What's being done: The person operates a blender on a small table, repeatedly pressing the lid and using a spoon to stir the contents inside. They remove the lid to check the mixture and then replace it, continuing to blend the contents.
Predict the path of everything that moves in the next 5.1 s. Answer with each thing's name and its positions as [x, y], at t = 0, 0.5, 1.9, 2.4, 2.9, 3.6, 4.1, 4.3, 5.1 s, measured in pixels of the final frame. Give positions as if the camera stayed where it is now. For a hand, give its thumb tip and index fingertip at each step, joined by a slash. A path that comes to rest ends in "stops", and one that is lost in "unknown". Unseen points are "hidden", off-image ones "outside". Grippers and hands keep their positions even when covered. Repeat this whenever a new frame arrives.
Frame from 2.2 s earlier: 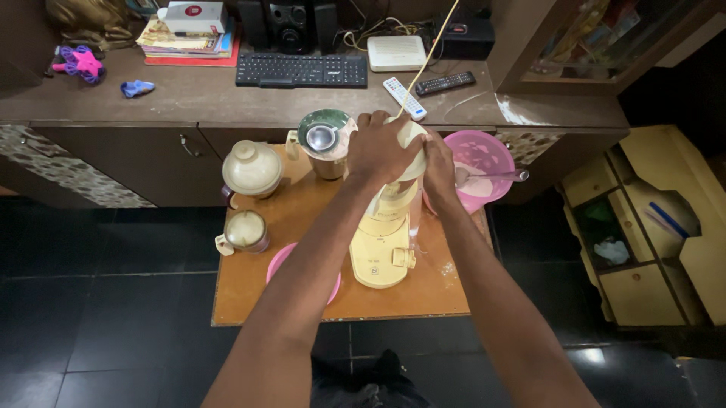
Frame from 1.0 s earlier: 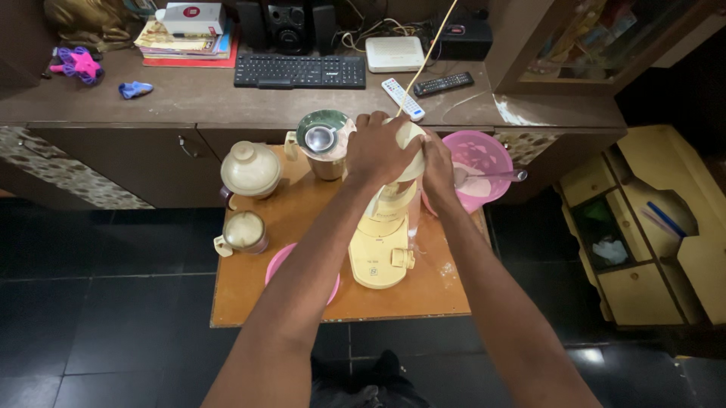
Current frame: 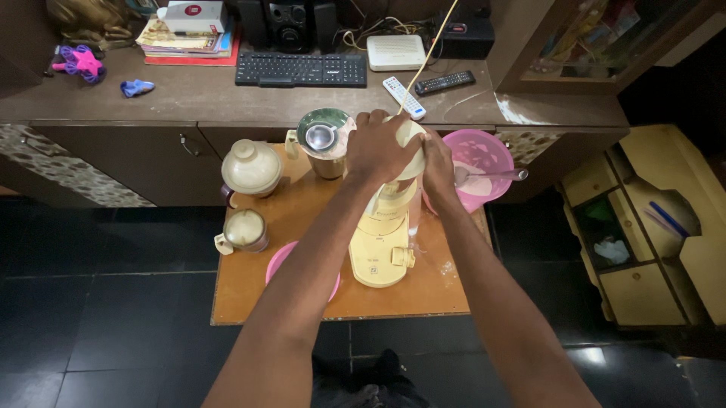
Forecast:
left hand: [419, 140]/[408, 112] [419, 139]/[407, 112] [428, 162]/[407, 118] [418, 140]/[406, 114] stops
right hand: [428, 136]/[413, 128] [427, 136]/[412, 126] [413, 250]/[412, 244] [427, 140]/[415, 131] stops

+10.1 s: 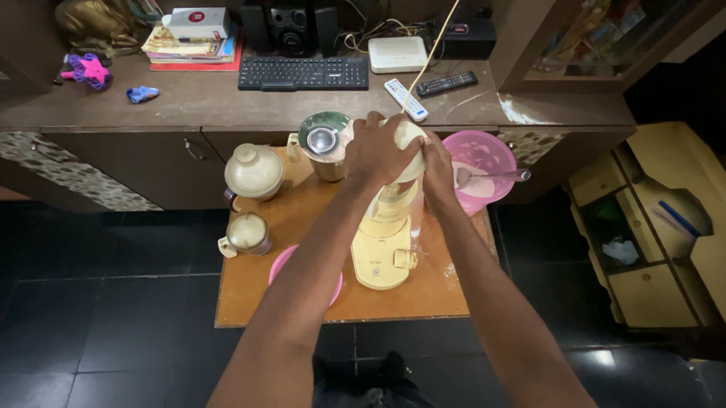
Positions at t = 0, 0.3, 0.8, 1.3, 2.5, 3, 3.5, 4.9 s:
left hand: [419, 144]/[401, 115] [418, 144]/[402, 115] [419, 145]/[402, 114] [419, 145]/[401, 115] [429, 163]/[400, 118] [419, 140]/[403, 116] stops
right hand: [428, 140]/[413, 130] [427, 141]/[413, 130] [428, 140]/[414, 129] [426, 141]/[412, 131] [410, 269]/[413, 259] [439, 166]/[426, 159] [427, 146]/[413, 135] [428, 147]/[416, 135]

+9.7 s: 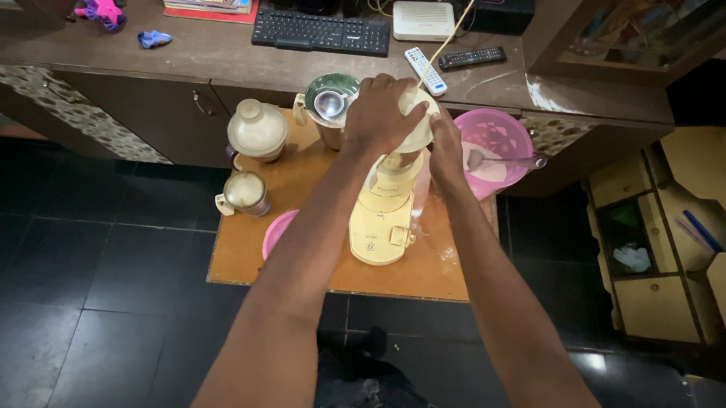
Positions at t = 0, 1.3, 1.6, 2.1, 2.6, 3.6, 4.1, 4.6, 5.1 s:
right hand: [436, 116]/[425, 100] [434, 115]/[423, 100] [439, 161]/[429, 156] [411, 245]/[413, 235] [422, 212]/[418, 208] [434, 113]/[427, 92] stops

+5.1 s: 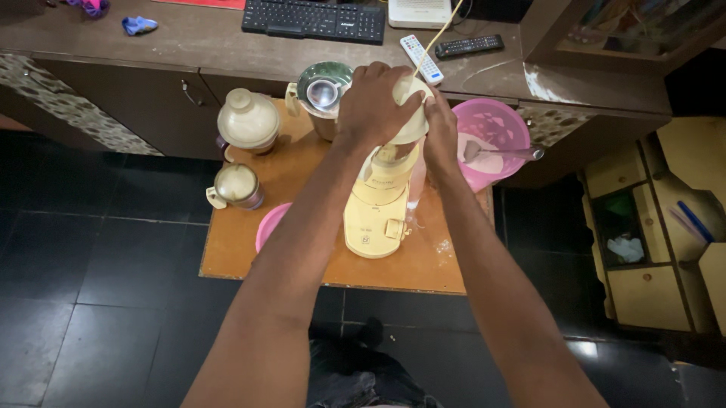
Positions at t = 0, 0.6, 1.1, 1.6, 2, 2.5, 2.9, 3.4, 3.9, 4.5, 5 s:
left hand: [419, 100]/[406, 70] [419, 98]/[407, 69] [420, 97]/[407, 66] [375, 116]/[368, 108] [374, 125]/[382, 156] [373, 119]/[374, 165] [372, 118]/[374, 156] [372, 125]/[377, 146] [398, 95]/[380, 58] [421, 99]/[425, 77] [435, 117]/[424, 76]
right hand: [432, 102]/[421, 81] [430, 101]/[421, 82] [432, 98]/[420, 82] [428, 98]/[415, 86] [429, 103]/[420, 88] [428, 98]/[415, 85] [425, 97]/[413, 81] [426, 101]/[416, 86] [429, 102]/[418, 87] [430, 101]/[419, 85] [407, 227]/[406, 219]

